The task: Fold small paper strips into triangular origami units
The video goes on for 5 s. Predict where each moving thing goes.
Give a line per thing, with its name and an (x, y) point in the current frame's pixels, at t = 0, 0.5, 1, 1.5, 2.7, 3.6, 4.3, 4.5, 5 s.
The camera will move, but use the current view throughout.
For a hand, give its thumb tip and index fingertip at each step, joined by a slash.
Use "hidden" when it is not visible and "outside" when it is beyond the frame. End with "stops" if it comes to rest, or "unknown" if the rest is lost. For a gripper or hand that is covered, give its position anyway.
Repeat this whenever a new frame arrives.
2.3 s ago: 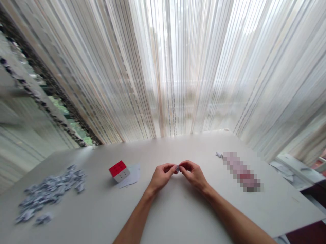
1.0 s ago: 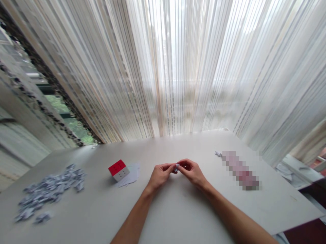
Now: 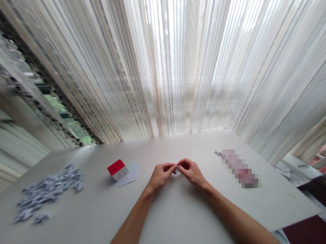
left hand: (177, 168)/(179, 168) (176, 167)/(178, 167) (177, 167)/(178, 168) (177, 166)/(179, 166) (178, 167)/(179, 166) (176, 166)/(176, 161) stops

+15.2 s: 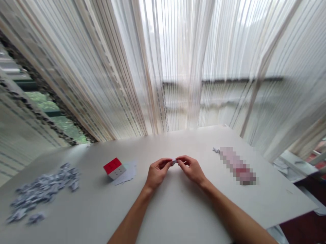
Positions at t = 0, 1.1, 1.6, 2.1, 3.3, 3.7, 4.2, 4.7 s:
small folded white paper: (174, 161) (174, 163) (175, 163) (176, 163) (174, 166) (174, 168) stops
left hand: (173, 163)/(173, 160) (175, 166)/(175, 162) (174, 165)/(174, 163) (175, 165)/(175, 161) (174, 166)/(175, 165) (175, 166)/(175, 166) stops
right hand: (179, 161)/(176, 160) (177, 163)/(176, 162) (178, 163)/(176, 163) (179, 161)/(176, 162) (176, 166)/(175, 166) (176, 167)/(177, 167) (176, 167)/(175, 170) (176, 168)/(176, 170)

